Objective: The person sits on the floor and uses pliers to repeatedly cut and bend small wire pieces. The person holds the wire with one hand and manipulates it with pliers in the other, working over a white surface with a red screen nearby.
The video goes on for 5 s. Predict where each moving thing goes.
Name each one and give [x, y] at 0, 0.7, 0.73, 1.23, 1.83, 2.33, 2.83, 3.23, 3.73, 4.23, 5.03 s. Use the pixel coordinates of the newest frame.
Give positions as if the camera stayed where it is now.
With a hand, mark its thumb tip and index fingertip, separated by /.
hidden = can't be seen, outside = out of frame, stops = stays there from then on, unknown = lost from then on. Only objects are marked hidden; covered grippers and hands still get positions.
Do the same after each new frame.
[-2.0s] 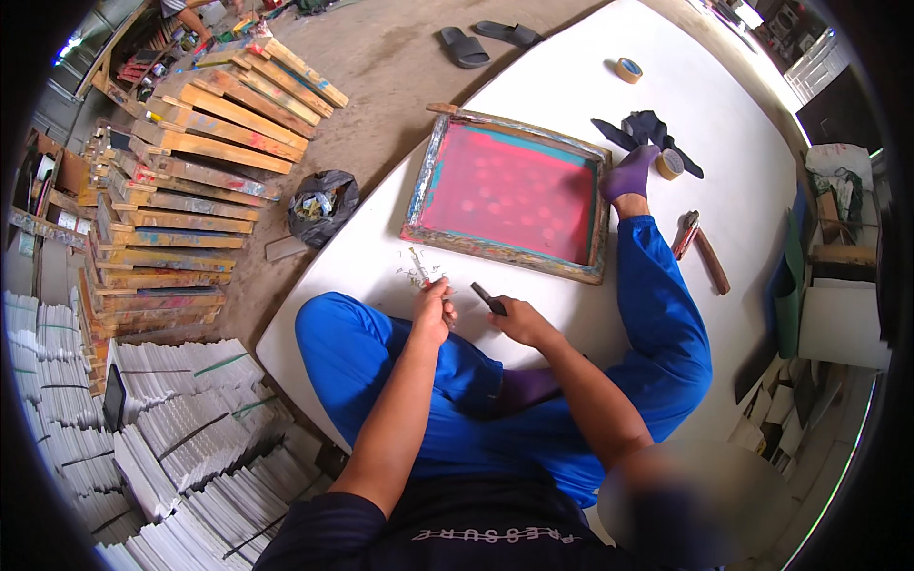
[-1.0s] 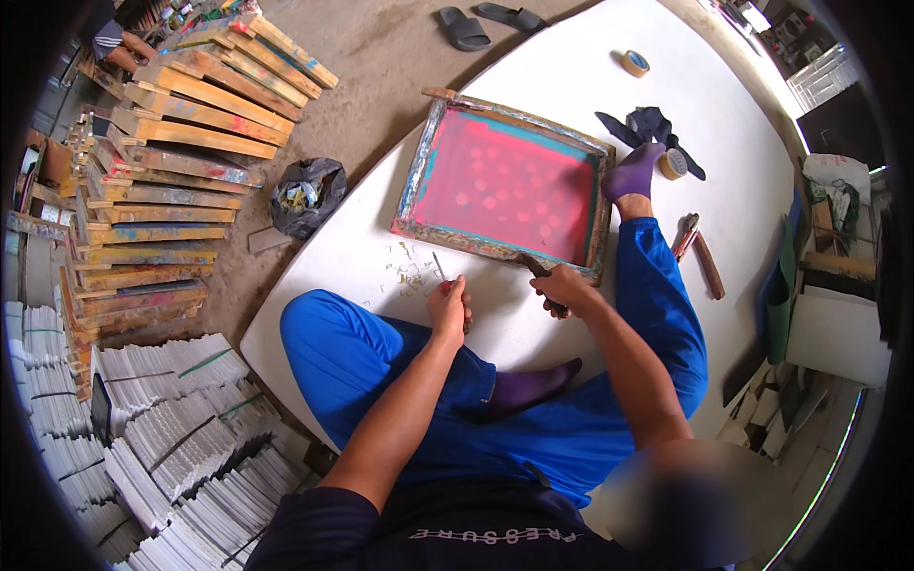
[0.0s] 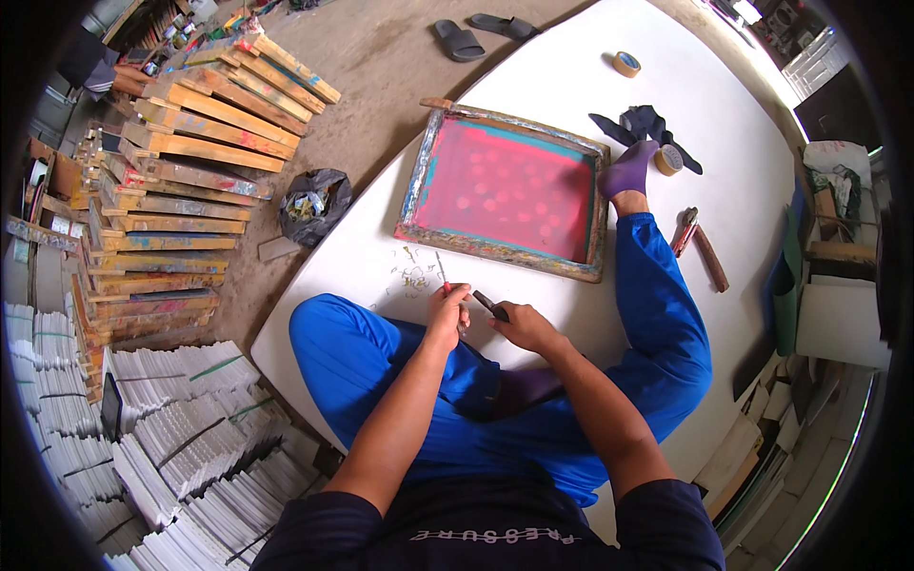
dark metal pliers: [496, 310] [533, 289] [533, 288] [536, 283] [493, 312] [524, 286] [525, 282] [526, 282] [530, 278] [530, 276] [506, 295]
thin red-handled screwdriver: [448, 287] [420, 293] [420, 292] [427, 285] [448, 288] [410, 288] [416, 289] [420, 290] [428, 296] [427, 294] [401, 293]
left hand: [465, 284]/[464, 289] [433, 280]/[433, 290] [434, 279]/[434, 289] [442, 274]/[442, 286] [467, 285]/[466, 290] [422, 275]/[424, 286] [429, 275]/[430, 283] [434, 274]/[435, 285] [444, 282]/[444, 294] [445, 282]/[445, 291] [421, 275]/[423, 288]
right hand: [493, 319]/[501, 315] [525, 280]/[526, 294] [525, 280]/[527, 294] [528, 283]/[542, 293] [484, 321]/[492, 321] [514, 281]/[515, 295] [512, 280]/[519, 294] [523, 283]/[533, 292] [524, 281]/[537, 283] [526, 278]/[537, 277] [494, 292]/[499, 305]

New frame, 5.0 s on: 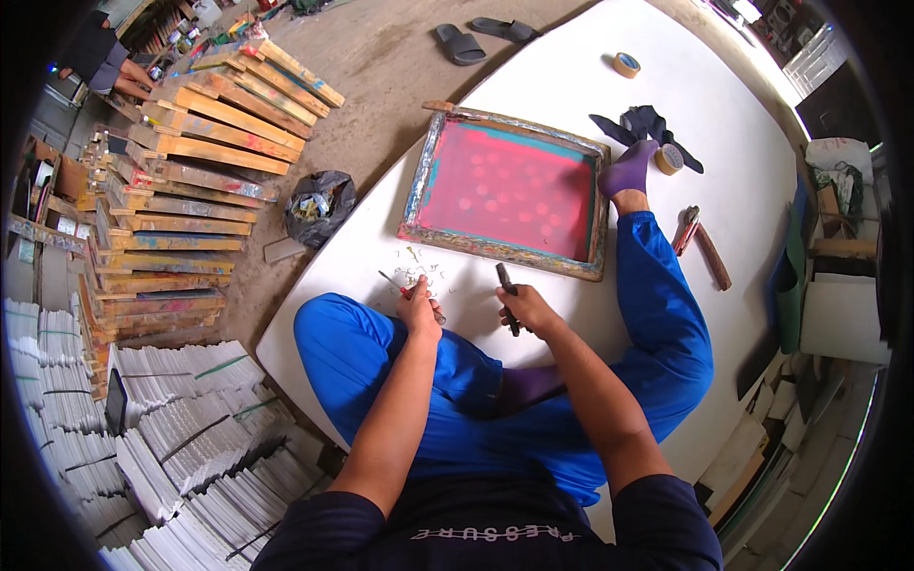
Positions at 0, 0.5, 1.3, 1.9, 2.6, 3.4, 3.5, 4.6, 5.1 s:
dark metal pliers: [508, 294] [521, 280] [527, 276] [497, 297] [526, 285] [527, 287] [527, 287] [520, 286] [530, 281]
thin red-handled screwdriver: [406, 293] [420, 289] [428, 289] [455, 285] [414, 290] [422, 291] [422, 292] [401, 295] [422, 291]
left hand: [424, 275]/[427, 288] [434, 276]/[435, 284] [441, 277]/[443, 287] [470, 279]/[472, 287] [428, 276]/[429, 288] [437, 278]/[437, 288] [438, 278]/[438, 289] [415, 279]/[417, 290] [437, 277]/[439, 286]
right hand: [497, 291]/[502, 304] [510, 274]/[517, 294] [525, 279]/[535, 281] [498, 300]/[510, 296] [521, 273]/[519, 286] [523, 289]/[533, 297] [522, 289]/[532, 295] [508, 285]/[514, 300] [519, 276]/[526, 290]

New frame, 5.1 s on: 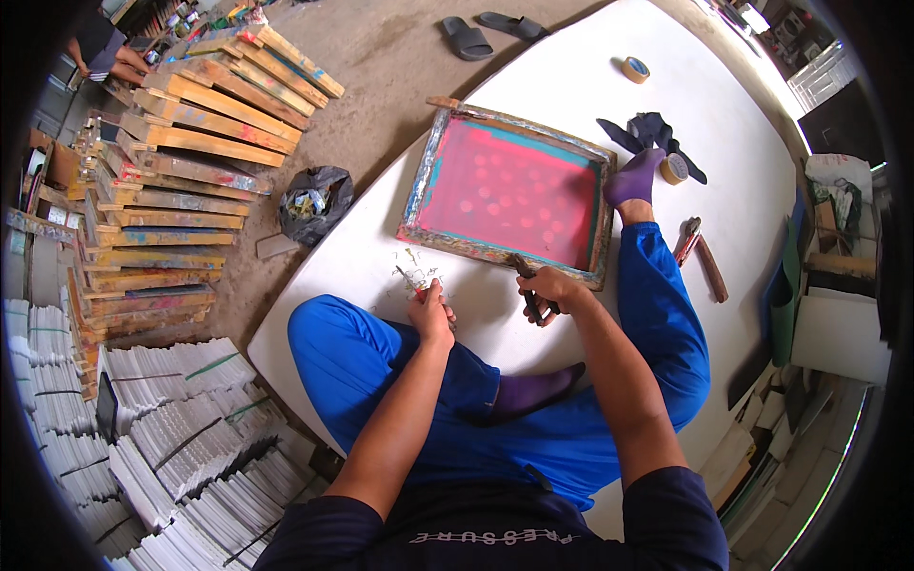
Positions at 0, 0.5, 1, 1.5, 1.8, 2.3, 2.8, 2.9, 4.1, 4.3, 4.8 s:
dark metal pliers: [530, 287] [525, 281] [489, 311] [482, 311] [514, 293] [526, 283] [521, 285] [529, 281] [519, 289] [521, 285] [541, 285]
thin red-handled screwdriver: [420, 294] [427, 291] [449, 290] [416, 293] [421, 292] [425, 290] [427, 292] [429, 294] [414, 295] [416, 296] [425, 291]
left hand: [436, 280]/[438, 290] [442, 278]/[445, 290] [467, 285]/[467, 291] [432, 279]/[431, 287] [433, 277]/[434, 289] [439, 278]/[442, 288] [443, 279]/[446, 290] [444, 282]/[448, 292] [427, 278]/[427, 290] [430, 278]/[430, 290] [441, 275]/[441, 288]
right hand: [519, 282]/[525, 296] [523, 290]/[532, 294] [487, 319]/[498, 318] [476, 314]/[478, 319] [509, 289]/[505, 297] [516, 285]/[524, 300] [520, 290]/[533, 291] [529, 286]/[540, 284] [513, 281]/[515, 296] [516, 276]/[517, 292] [521, 271]/[532, 287]

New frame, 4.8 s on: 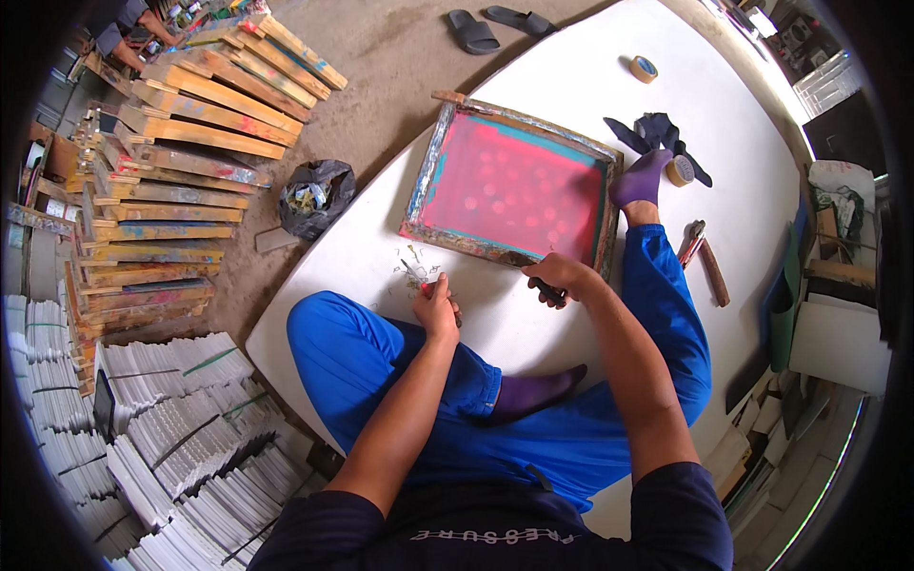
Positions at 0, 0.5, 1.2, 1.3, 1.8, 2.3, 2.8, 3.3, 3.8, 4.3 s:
dark metal pliers: [544, 285] [525, 287] [506, 299] [515, 289] [524, 284] [519, 283] [495, 306] [504, 295] [511, 281] [515, 279]
thin red-handled screwdriver: [427, 288] [431, 288] [405, 289] [402, 291] [413, 289] [418, 287] [448, 289] [408, 291] [415, 289] [417, 287]
left hand: [443, 273]/[443, 286] [449, 275]/[450, 286] [423, 270]/[423, 287] [417, 270]/[420, 289] [424, 270]/[427, 285] [430, 269]/[434, 284] [468, 285]/[468, 290] [426, 275]/[426, 286] [429, 273]/[430, 283] [434, 272]/[434, 283]
right hand: [525, 270]/[535, 287] [516, 290]/[526, 295] [500, 296]/[498, 303] [512, 283]/[508, 292] [515, 278]/[518, 295] [516, 286]/[529, 288] [492, 313]/[505, 309] [496, 292]/[500, 303] [503, 274]/[506, 290] [511, 283]/[525, 288]

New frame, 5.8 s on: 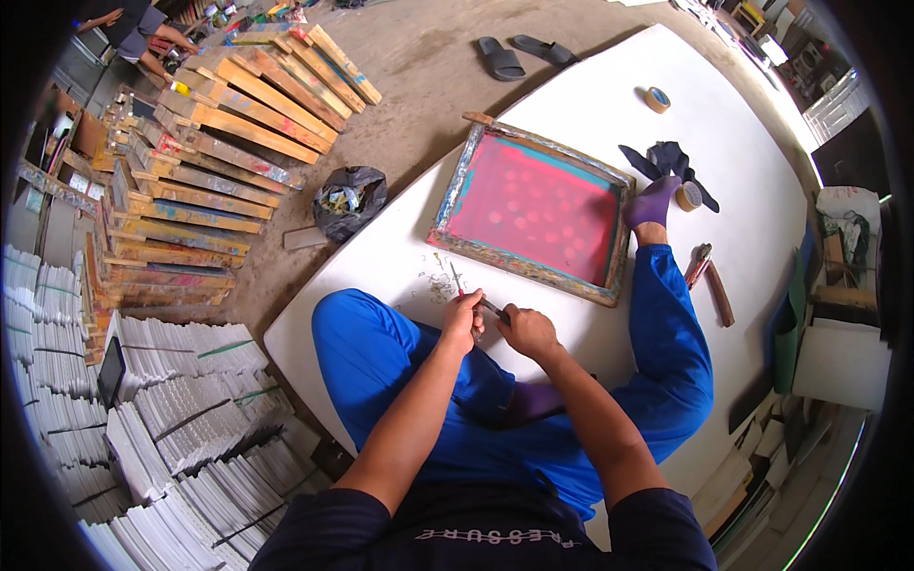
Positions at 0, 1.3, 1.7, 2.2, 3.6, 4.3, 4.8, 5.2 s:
dark metal pliers: [503, 315] [535, 299] [508, 316] [525, 297] [529, 289] [478, 309] [484, 304] [521, 295]
thin red-handled screwdriver: [461, 294] [455, 300] [470, 295] [433, 299] [449, 295] [437, 293] [424, 296] [437, 293]
left hand: [479, 289]/[481, 296] [474, 284]/[471, 299] [489, 291]/[488, 299] [451, 285]/[450, 294] [469, 284]/[467, 294] [450, 287]/[455, 294] [433, 281]/[440, 293] [445, 280]/[453, 292]
right hand: [499, 323]/[511, 318] [530, 302]/[540, 310] [505, 322]/[516, 320] [515, 294]/[518, 307] [520, 290]/[528, 300] [473, 319]/[480, 324] [480, 310]/[491, 315] [514, 293]/[517, 303]

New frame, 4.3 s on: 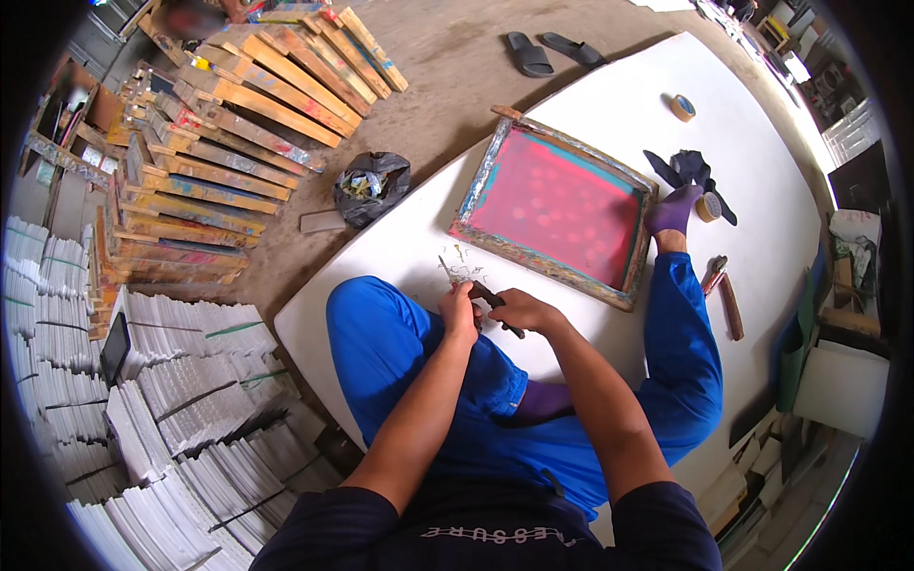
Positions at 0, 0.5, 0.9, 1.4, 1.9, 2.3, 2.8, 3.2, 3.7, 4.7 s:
dark metal pliers: [496, 304] [502, 299] [538, 293] [539, 284] [544, 286] [521, 309] [540, 292] [546, 287] [542, 280] [516, 314]
thin red-handled screwdriver: [454, 285] [441, 287] [454, 285] [457, 283] [460, 283] [484, 289] [448, 294] [448, 289] [455, 286] [456, 289]
left hand: [468, 280]/[473, 287] [451, 273]/[458, 286] [463, 273]/[471, 285] [469, 273]/[475, 283] [472, 273]/[479, 283] [501, 284]/[501, 292] [462, 276]/[463, 290] [462, 273]/[464, 287] [468, 271]/[470, 283] [474, 278]/[472, 288]
right hand: [490, 314]/[496, 319] [497, 305]/[507, 311] [531, 290]/[534, 300] [530, 286]/[535, 301] [540, 286]/[548, 293] [517, 314]/[527, 316] [531, 285]/[533, 299] [536, 278]/[539, 291] [540, 285]/[547, 303] [511, 315]/[513, 325]

